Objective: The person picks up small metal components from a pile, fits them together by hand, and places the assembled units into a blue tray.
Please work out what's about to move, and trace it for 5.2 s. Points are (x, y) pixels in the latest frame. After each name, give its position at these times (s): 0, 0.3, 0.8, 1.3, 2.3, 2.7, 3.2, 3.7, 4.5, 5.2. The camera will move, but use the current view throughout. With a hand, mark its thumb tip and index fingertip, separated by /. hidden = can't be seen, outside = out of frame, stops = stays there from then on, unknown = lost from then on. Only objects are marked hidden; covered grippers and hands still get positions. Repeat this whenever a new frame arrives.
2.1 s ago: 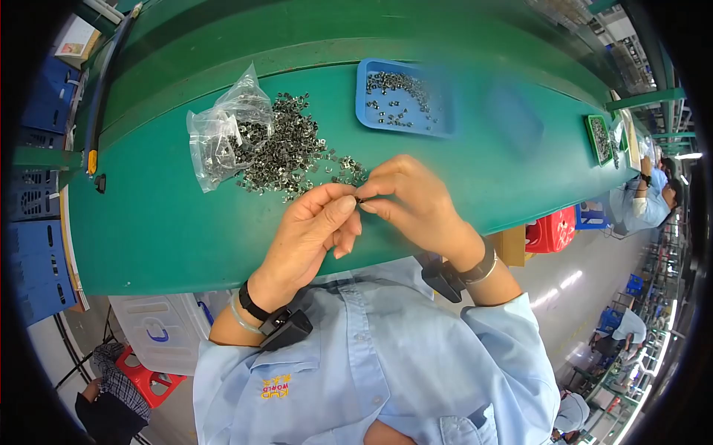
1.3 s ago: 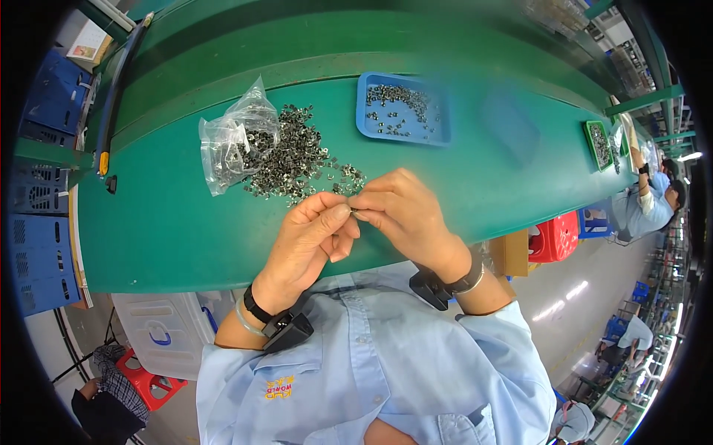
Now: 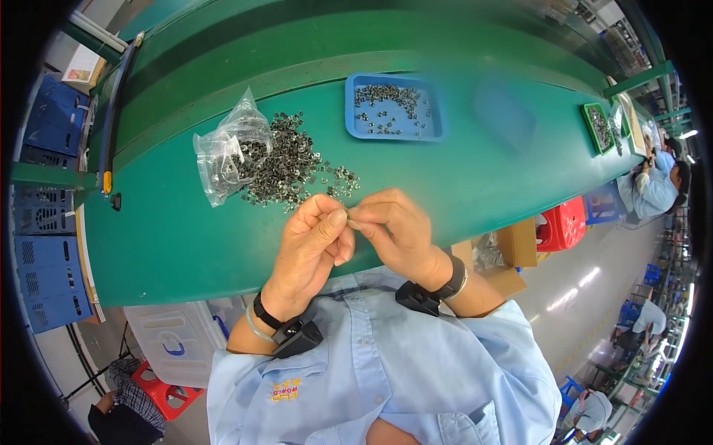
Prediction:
small dark metal component: (348, 215) (351, 219) (355, 218) (358, 221) (358, 214) (360, 212) (366, 173) hidden hidden hidden
left hand: (335, 210)/(341, 216) (337, 209)/(344, 217) (341, 209)/(348, 214) (337, 209)/(350, 218) (341, 200)/(352, 214) (343, 202)/(355, 211) (328, 189)/(341, 186) (303, 204)/(311, 199) (339, 209)/(349, 206) (341, 215)/(349, 211)
right hand: (356, 223)/(356, 216) (359, 223)/(359, 216) (359, 220)/(362, 213) (363, 226)/(365, 217) (362, 221)/(365, 211) (363, 217)/(366, 210) (371, 175)/(376, 166) (375, 178)/(381, 170) (360, 216)/(359, 205) (362, 218)/(362, 206)

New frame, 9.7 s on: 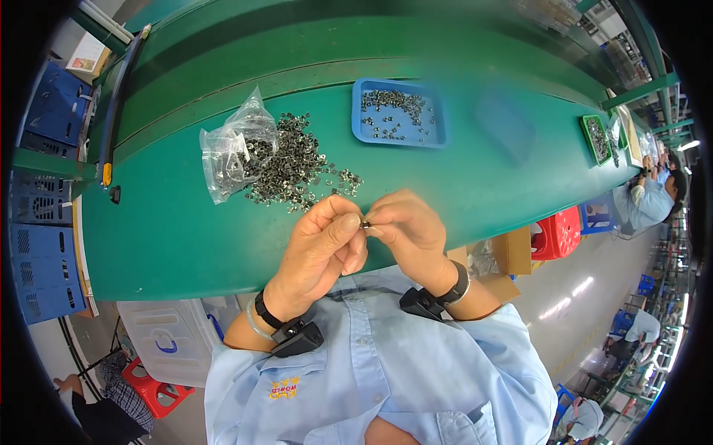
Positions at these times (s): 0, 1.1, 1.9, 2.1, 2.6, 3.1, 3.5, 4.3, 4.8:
left hand: (347, 213)/(359, 220) (346, 208)/(355, 215) (349, 209)/(355, 212) (353, 216)/(359, 215) (356, 211)/(362, 215) (358, 211)/(363, 223) (352, 197)/(361, 218) (357, 200)/(358, 221) (352, 203)/(360, 226)
right hand: (366, 229)/(371, 221) (365, 226)/(366, 219) (363, 222)/(366, 216) (367, 224)/(371, 217) (370, 224)/(374, 218) (369, 228)/(374, 220) (372, 216)/(371, 211) stops

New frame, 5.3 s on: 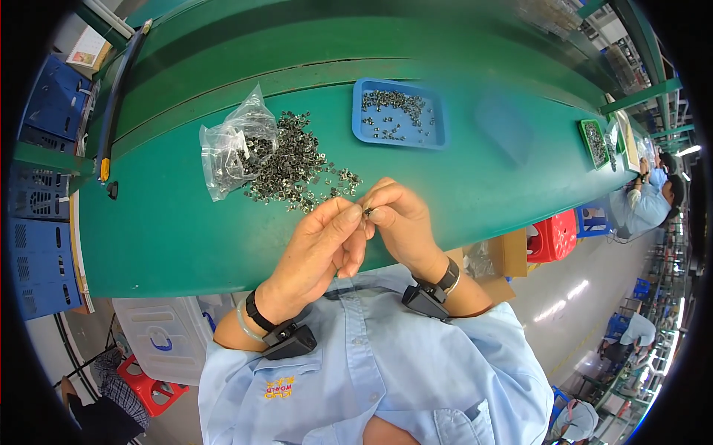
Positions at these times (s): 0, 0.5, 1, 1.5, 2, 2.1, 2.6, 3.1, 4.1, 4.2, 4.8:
right hand: (375, 211)/(370, 210) (376, 215)/(370, 210) (376, 216)/(371, 211) (371, 216)/(371, 210) (365, 212)/(372, 203) (364, 214)/(372, 203) (361, 224)/(371, 209) (362, 222)/(369, 206) (367, 218)/(362, 198) (367, 217)/(362, 197) (367, 214)/(361, 192)

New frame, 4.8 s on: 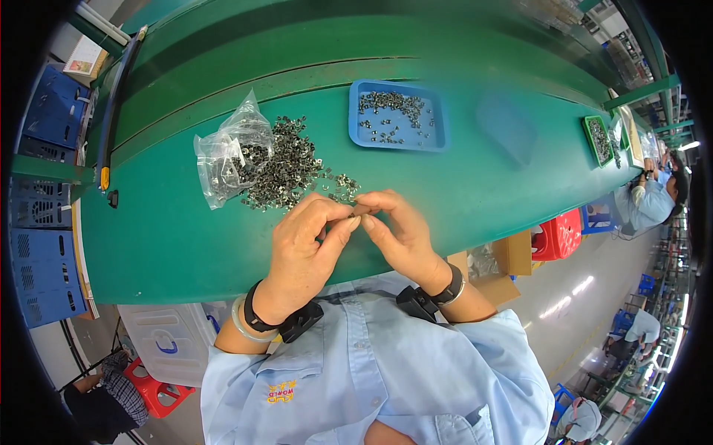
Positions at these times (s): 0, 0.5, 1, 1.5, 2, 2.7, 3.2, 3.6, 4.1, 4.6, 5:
small dark metal component: (353, 216) (355, 214) (359, 200) hidden hidden hidden hidden hidden hidden hidden hidden
small dark metal component: hidden hidden hidden (377, 194) (363, 191) (356, 215) (352, 219) (353, 220) (358, 221) (355, 231) (355, 232)
left hand: (352, 222)/(347, 215) (356, 221)/(349, 214) (360, 203)/(350, 195) (353, 132)/(356, 114) (327, 215)/(335, 206) (345, 213)/(357, 218) (339, 214)/(353, 220) (341, 216)/(350, 224) (346, 216)/(352, 223) (338, 224)/(349, 231) (341, 224)/(351, 230)
right hand: (364, 221)/(358, 199) (368, 221)/(361, 199) (371, 220)/(363, 203) (389, 203)/(386, 190) (369, 198)/(369, 188) (363, 224)/(363, 210) (359, 227)/(362, 216) (360, 229)/(363, 219) (362, 229)/(365, 219) (363, 237)/(364, 228) (362, 236)/(363, 229)

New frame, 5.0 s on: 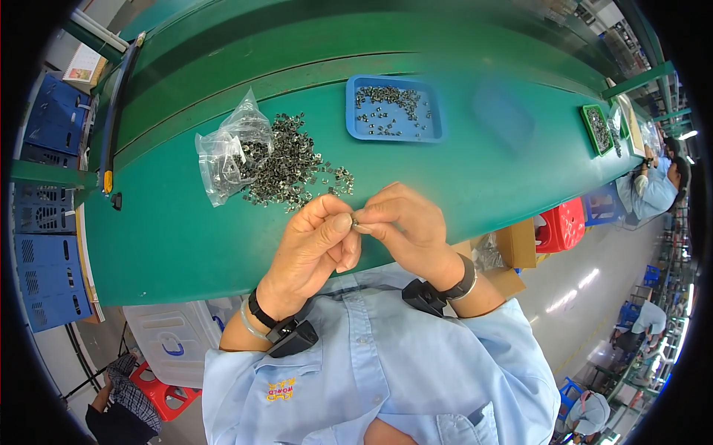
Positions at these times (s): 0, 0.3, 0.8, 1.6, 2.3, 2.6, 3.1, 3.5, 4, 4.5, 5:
small dark metal component: (354, 221) (355, 220) (356, 225) (360, 207) hidden hidden hidden hidden hidden hidden hidden
small dark metal component: hidden hidden hidden hidden hidden (350, 173) (354, 179) (349, 204) (350, 206) (352, 214) (352, 212)
left hand: (340, 214)/(350, 220) (339, 212)/(350, 217) (345, 213)/(347, 223) (343, 198)/(356, 203) (302, 205)/(314, 203) (316, 204)/(327, 204) (320, 202)/(329, 202) (338, 201)/(352, 203) (333, 201)/(355, 207) (338, 208)/(350, 210) (341, 208)/(350, 209)
right hand: (361, 226)/(362, 219) (357, 224)/(364, 216) (358, 229)/(363, 220) (364, 208)/(368, 201) (357, 178)/(362, 172) (359, 180)/(363, 174) (364, 186)/(368, 177) (359, 213)/(356, 197) (358, 212)/(359, 198) (358, 221)/(360, 206) (360, 222)/(360, 212)

